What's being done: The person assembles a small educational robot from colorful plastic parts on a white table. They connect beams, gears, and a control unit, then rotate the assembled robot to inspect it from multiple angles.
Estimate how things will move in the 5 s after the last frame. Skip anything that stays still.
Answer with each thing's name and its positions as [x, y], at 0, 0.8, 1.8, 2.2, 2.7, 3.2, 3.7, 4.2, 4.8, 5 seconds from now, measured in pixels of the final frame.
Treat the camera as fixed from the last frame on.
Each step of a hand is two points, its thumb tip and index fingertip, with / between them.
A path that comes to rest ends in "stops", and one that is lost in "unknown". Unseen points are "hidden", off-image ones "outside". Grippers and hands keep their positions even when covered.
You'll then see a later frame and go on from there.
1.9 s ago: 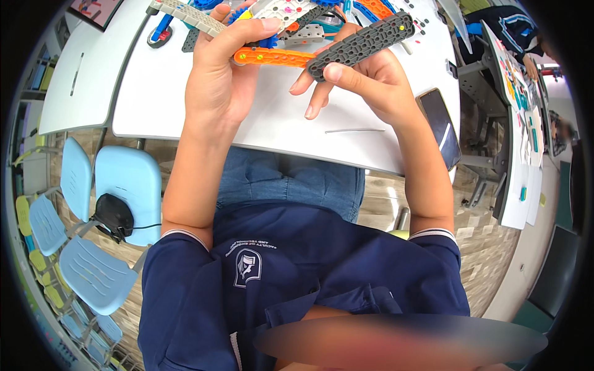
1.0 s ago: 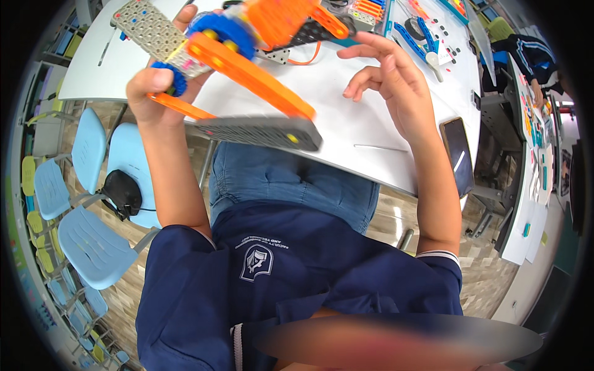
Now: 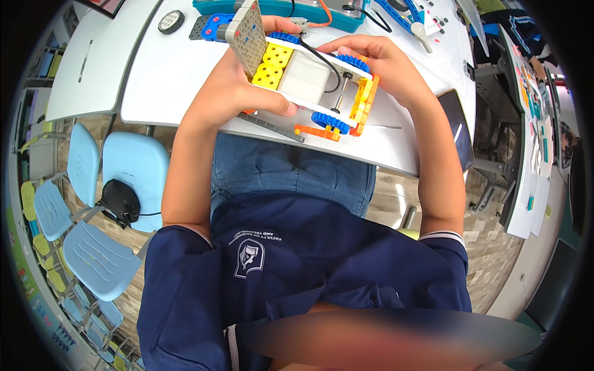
colorful plastic robot assembly: [306, 82] [299, 81] [300, 72] [309, 73] [309, 70] [304, 67] [291, 70] [296, 65] stops
left hand: [292, 111]/[295, 28] [294, 112]/[284, 34] [294, 99]/[253, 8] [267, 134]/[241, 18] [258, 131]/[240, 35] [271, 137]/[255, 59] [274, 135]/[263, 68] stops
right hand: [334, 52]/[319, 52] [337, 47]/[330, 49] [355, 57]/[342, 39] [358, 46]/[352, 32] [362, 41]/[363, 31] [364, 38]/[353, 36] [358, 45]/[344, 34] [366, 40]/[350, 31] [334, 67]/[332, 41] [330, 64]/[336, 40]

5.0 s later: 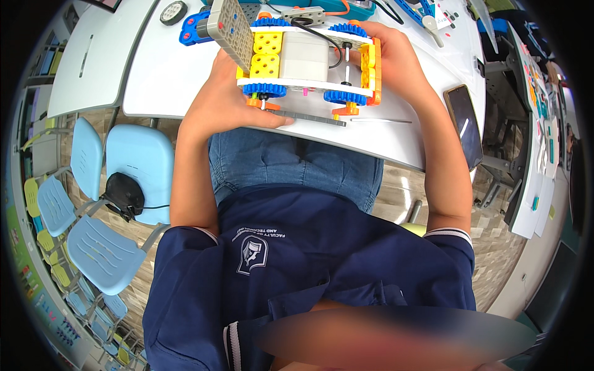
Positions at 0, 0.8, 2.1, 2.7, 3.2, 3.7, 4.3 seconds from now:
colorful plastic robot assembly: [304, 58] [299, 50] [285, 55] [287, 50] [272, 51] [257, 53] [223, 57]
left hand: [285, 126]/[273, 55] [277, 108]/[230, 62] [305, 120]/[306, 109] [304, 118]/[306, 104] [298, 122]/[288, 101] [268, 112]/[262, 92] [220, 105]/[190, 75]
right hand: [339, 55]/[345, 31] [348, 49]/[344, 29] [346, 44]/[344, 29] [337, 48]/[347, 37] [335, 60]/[339, 45] [322, 74]/[323, 50] [319, 112]/[297, 84]

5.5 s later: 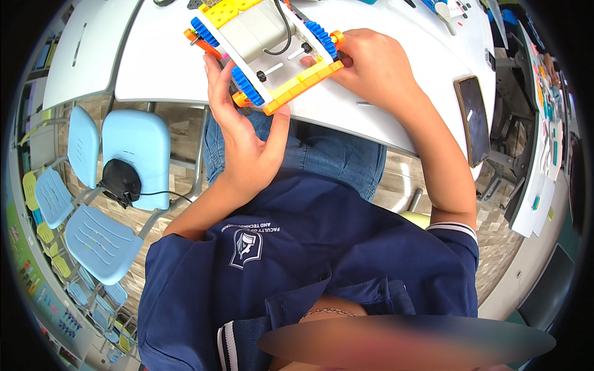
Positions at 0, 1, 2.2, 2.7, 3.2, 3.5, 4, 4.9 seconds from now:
colorful plastic robot assembly: [258, 39] [276, 37] [251, 33] [196, 45] [141, 94] [140, 114] [145, 68] [135, 10]
small gray perforated block with cable: hidden outside outside outside [247, 2] [239, 22] outside hidden
left hand: [282, 109]/[229, 65] outside outside [142, 0]/[153, 11] [73, 54]/[92, 64] [61, 76]/[80, 82] [83, 36]/[94, 46] [82, 14]/outside
right hand: [320, 66]/[341, 57] [400, 11]/[410, 4] outside unknown

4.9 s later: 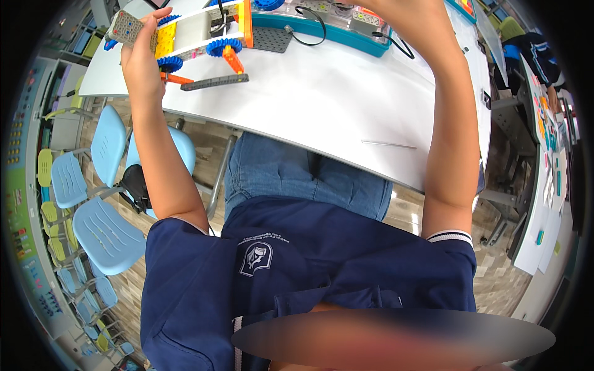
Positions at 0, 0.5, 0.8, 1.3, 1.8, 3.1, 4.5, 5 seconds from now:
colorful plastic robot assembly: [193, 35] outside outside outside outside outside outside outside
left hand: [148, 20]/[165, 11] outside outside outside outside outside unknown
right hand: outside outside [324, 2]/outside [315, 17]/outside outside outside outside outside

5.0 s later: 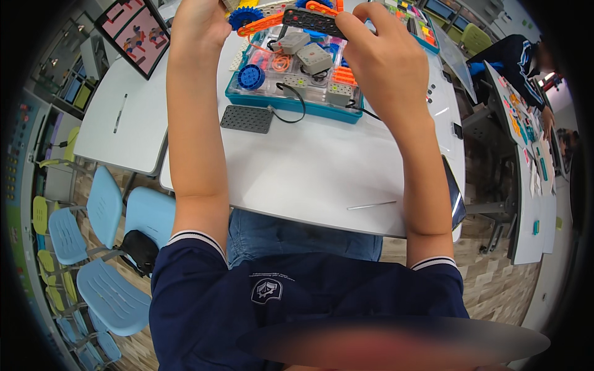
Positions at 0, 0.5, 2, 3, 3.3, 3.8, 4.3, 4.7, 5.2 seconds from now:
colorful plastic robot assembly: [278, 11] [286, 20] [205, 28] [219, 41] [220, 40] [220, 40] [214, 38] [210, 37] [213, 32]
left hand: outside outside outside/[172, 1] [203, 32]/[193, 30] [206, 33]/[193, 33] [206, 31]/[193, 32] [207, 39]/[187, 43] [205, 34]/[183, 39] outside
right hand: [349, 41]/[346, 30] [330, 66]/[313, 52] [337, 130]/[324, 107] [328, 246]/[307, 231] [349, 271]/[313, 236] [353, 270]/[311, 236] [345, 266]/[307, 238] [347, 260]/[305, 236] [332, 169]/[315, 136]

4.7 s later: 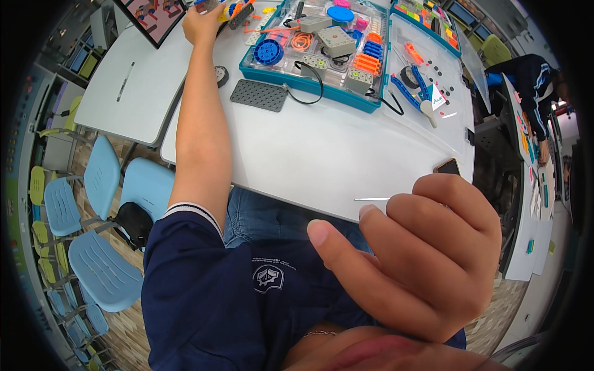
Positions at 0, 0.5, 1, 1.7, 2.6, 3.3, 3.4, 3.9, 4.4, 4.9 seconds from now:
colorful plastic robot assembly: [227, 9] [233, 3] outside outside outside outside outside outside [374, 68] [345, 109]
small gray perforated block with cable: hidden [253, 10] [297, 7] [426, 31] hidden [355, 10] [358, 9] [366, 18] hidden hidden
left hand: [222, 6]/[198, 9] outside outside outside outside unknown
right hand: [361, 257]/[325, 228] [354, 157]/[343, 120] [362, 44]/[359, 19] [446, 9]/outside [384, 17]/[373, 46] [377, 24]/[373, 39] [384, 23]/[377, 38] [403, 40]/[391, 43] [388, 128]/[387, 113] [354, 176]/[354, 158]

